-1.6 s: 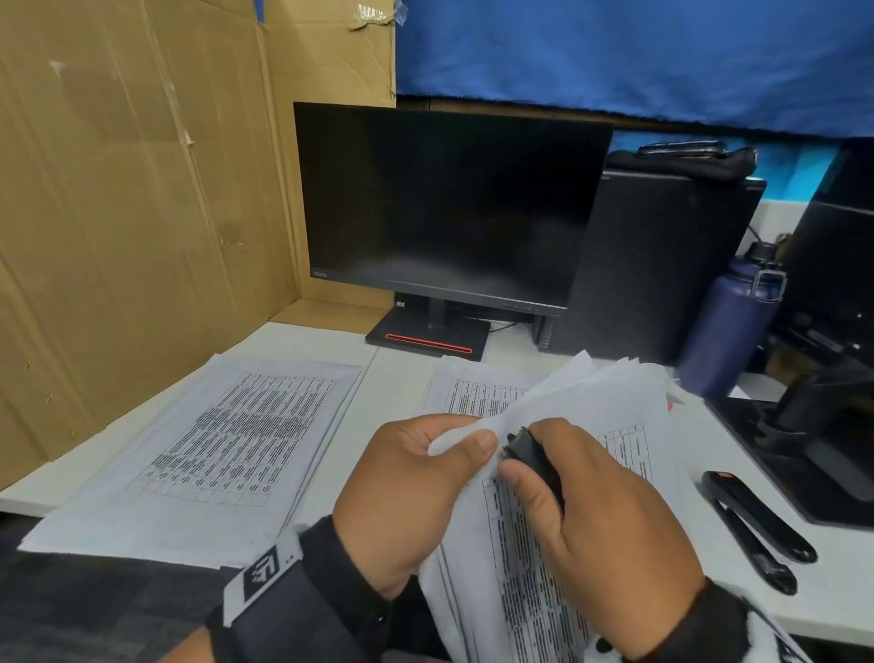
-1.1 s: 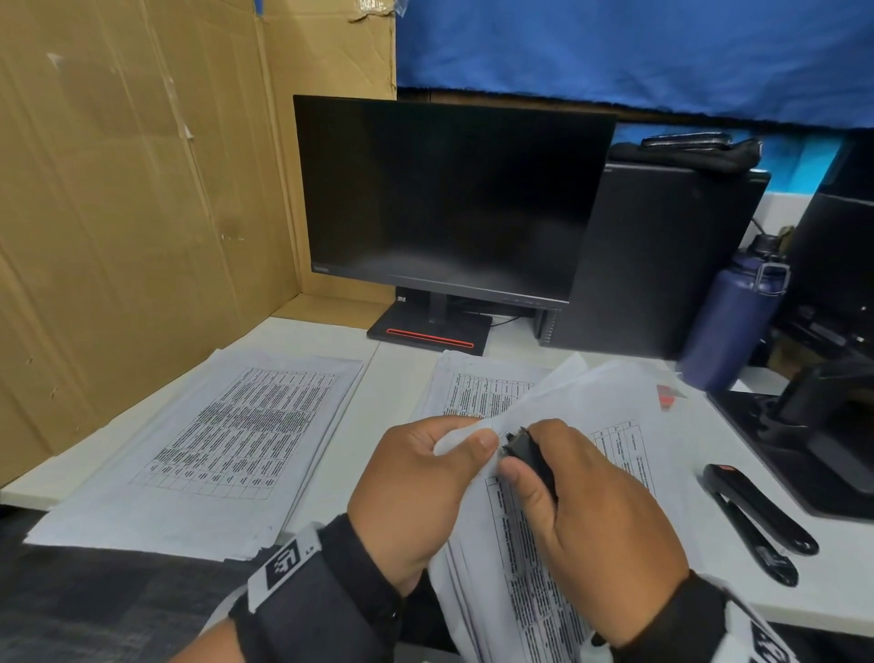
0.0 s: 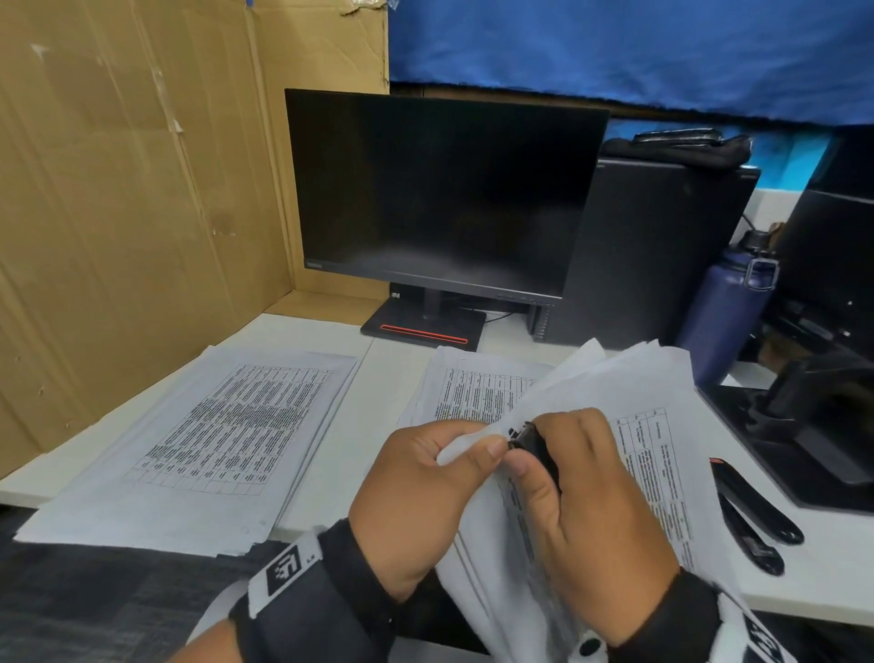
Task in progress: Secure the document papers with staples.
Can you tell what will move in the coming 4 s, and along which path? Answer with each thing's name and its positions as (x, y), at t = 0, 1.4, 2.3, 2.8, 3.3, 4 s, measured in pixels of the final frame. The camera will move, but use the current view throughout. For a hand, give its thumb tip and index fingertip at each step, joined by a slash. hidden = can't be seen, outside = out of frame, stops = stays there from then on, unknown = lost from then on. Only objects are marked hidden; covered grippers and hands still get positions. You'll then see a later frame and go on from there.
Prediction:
stack of printed papers: (580, 506) (559, 541) (568, 551) (552, 545) (536, 546) (504, 519)
small black staple remover: (537, 451) (513, 489) (510, 496) (514, 476) (505, 476) (629, 465)
left hand: (503, 438)/(515, 445) (500, 462)/(501, 471) (500, 473)/(494, 491) (497, 459)/(504, 473) (475, 453)/(485, 459) (404, 404)/(416, 408)
right hand: (512, 449)/(525, 453) (487, 477)/(515, 469) (480, 494)/(514, 474) (489, 474)/(516, 472) (478, 482)/(510, 483) (636, 433)/(653, 412)

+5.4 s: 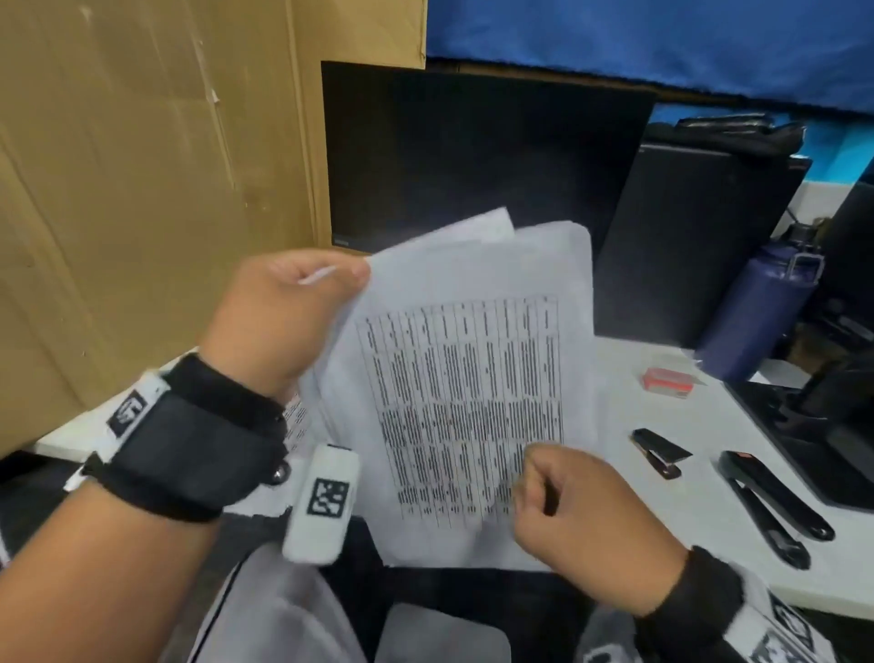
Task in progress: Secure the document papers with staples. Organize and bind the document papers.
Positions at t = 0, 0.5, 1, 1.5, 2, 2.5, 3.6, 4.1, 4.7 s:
stack of printed papers: (462, 403) (396, 240) (377, 265) (510, 286) (572, 271) (542, 310) (541, 314) (531, 314) (559, 277)
left hand: (365, 267)/(381, 278) (50, 103)/(67, 118) (225, 176)/(243, 191) (320, 150)/(341, 156) (443, 263)/(459, 234) (446, 297)/(449, 262) (450, 286)/(459, 259) (444, 291)/(466, 268) (447, 345)/(460, 337)
right hand: (529, 512)/(544, 512) (469, 619)/(453, 627) (472, 655)/(452, 652) (625, 291)/(668, 198) (677, 271)/(670, 241) (627, 312)/(664, 261) (655, 224)/(689, 113) (614, 221)/(627, 103) (608, 79)/(614, 68)

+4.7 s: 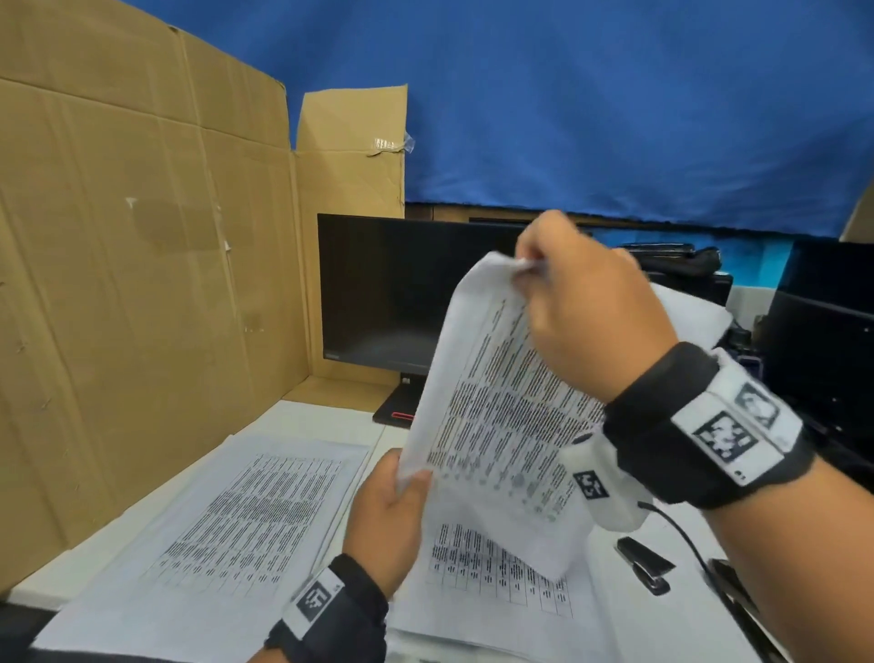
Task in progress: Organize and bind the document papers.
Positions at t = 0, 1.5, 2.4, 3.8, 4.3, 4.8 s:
stack of printed papers: (512, 410) (495, 436) (497, 441) (491, 476) (489, 525) (496, 583)
left hand: (423, 468)/(435, 460) (423, 422)/(414, 397) (408, 472)/(435, 462) (395, 451)/(412, 433) (394, 413)/(421, 410) (418, 467)/(429, 479)
right hand: (525, 270)/(525, 267) (567, 454)/(571, 424) (598, 354)/(576, 301) (571, 440)/(562, 443) (574, 487)/(555, 481) (583, 465)/(570, 487)

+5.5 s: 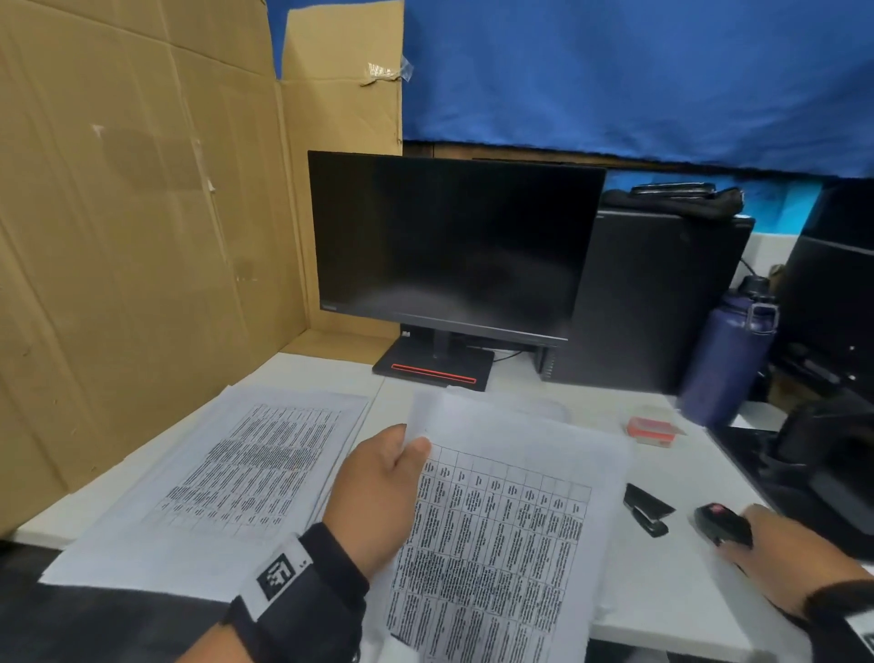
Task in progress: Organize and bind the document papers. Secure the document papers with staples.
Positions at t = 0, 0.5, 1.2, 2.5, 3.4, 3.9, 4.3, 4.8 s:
stack of printed papers: (494, 547) (530, 579) (511, 584) (485, 492) (486, 486) (494, 482) stops
stack of printed papers: (232, 476) (232, 476) (232, 476) (232, 476) (232, 476) (232, 476) (247, 473) (277, 407)
small black staple remover: (647, 509) (647, 509) (647, 509) (647, 509) (647, 509) (647, 509) (636, 513) (658, 473)
long black stapler: (727, 526) (670, 427) (590, 449) (739, 568) stops
left hand: (420, 432)/(415, 471) (491, 487)/(481, 530) (510, 508)/(492, 552) (455, 445)/(424, 421) (451, 514)/(411, 518) (249, 429)/(218, 438) (204, 472)/(188, 457) (224, 381)/(208, 391)
right hand: (716, 537)/(746, 548) (661, 364)/(651, 389) (612, 403)/(566, 411) (689, 496)/(718, 503) (525, 625)/(552, 477) (593, 498)/(618, 454) (624, 528)/(616, 496) (649, 488)/(636, 462)

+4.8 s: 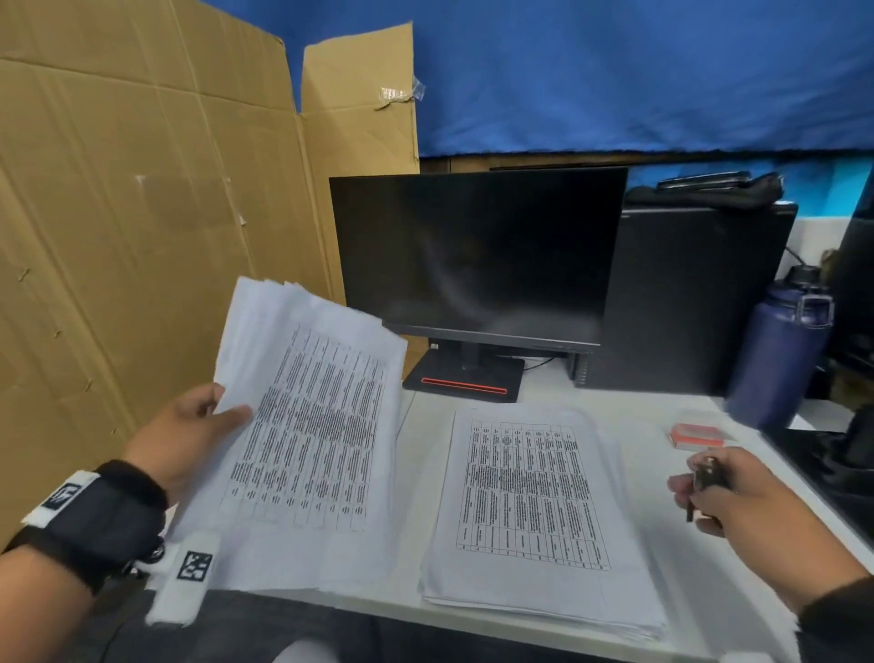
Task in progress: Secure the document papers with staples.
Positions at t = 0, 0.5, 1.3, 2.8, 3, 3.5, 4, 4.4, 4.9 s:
stack of printed papers: (307, 437) (502, 438) (546, 555) (541, 588) (555, 583) (604, 581) (602, 597) (578, 602) (571, 602)
small black staple remover: (706, 485) (693, 491) (704, 509) (515, 502) (532, 512) (556, 523) (523, 512) (505, 505) (497, 518)
left hand: (261, 406)/(247, 417) (380, 407)/(332, 324) (461, 456)/(465, 440) (470, 494)/(487, 499) (485, 490)/(498, 496) (509, 507)/(525, 524) (500, 507)/(521, 520) (481, 511)/(486, 510) (480, 512)/(489, 517)
right hand: (698, 501)/(681, 474) (657, 496)/(617, 431) (635, 511)/(638, 483) (494, 516)/(500, 494) (507, 529)/(511, 502) (526, 541)/(532, 509) (508, 515)/(525, 520) (496, 500)/(505, 521) (483, 526)/(495, 520)

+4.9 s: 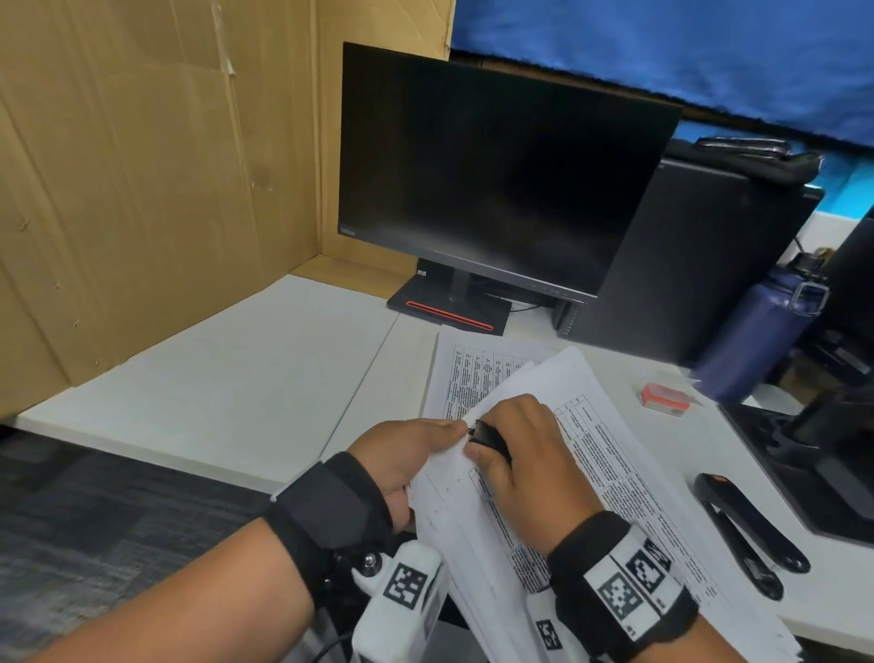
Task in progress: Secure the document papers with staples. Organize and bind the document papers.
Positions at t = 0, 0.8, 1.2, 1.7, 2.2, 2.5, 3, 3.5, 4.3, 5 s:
stack of printed papers: (574, 519) (544, 522) (530, 490) (551, 463) (685, 431) (680, 423) (674, 425) (657, 419) (659, 402) (604, 292)
small black staple remover: (489, 439) (533, 421) (653, 462) hidden hidden hidden hidden hidden hidden hidden
left hand: (468, 432)/(471, 439) (459, 437)/(456, 444) (407, 388)/(415, 392) (471, 306)/(474, 315) (357, 414)/(370, 410) (349, 422)/(377, 394) (321, 513)/(378, 445) (419, 618)/(420, 628) (433, 620)/(431, 627) (487, 296)/(505, 256)
right hand: (471, 445)/(484, 441) (507, 421)/(517, 415) (641, 445)/(651, 444) (596, 458)/(589, 433) (745, 448)/(723, 408) (733, 429)/(722, 401) (725, 432)/(718, 396) (710, 437)/(709, 403) (717, 431)/(712, 390) (676, 303)/(699, 279)

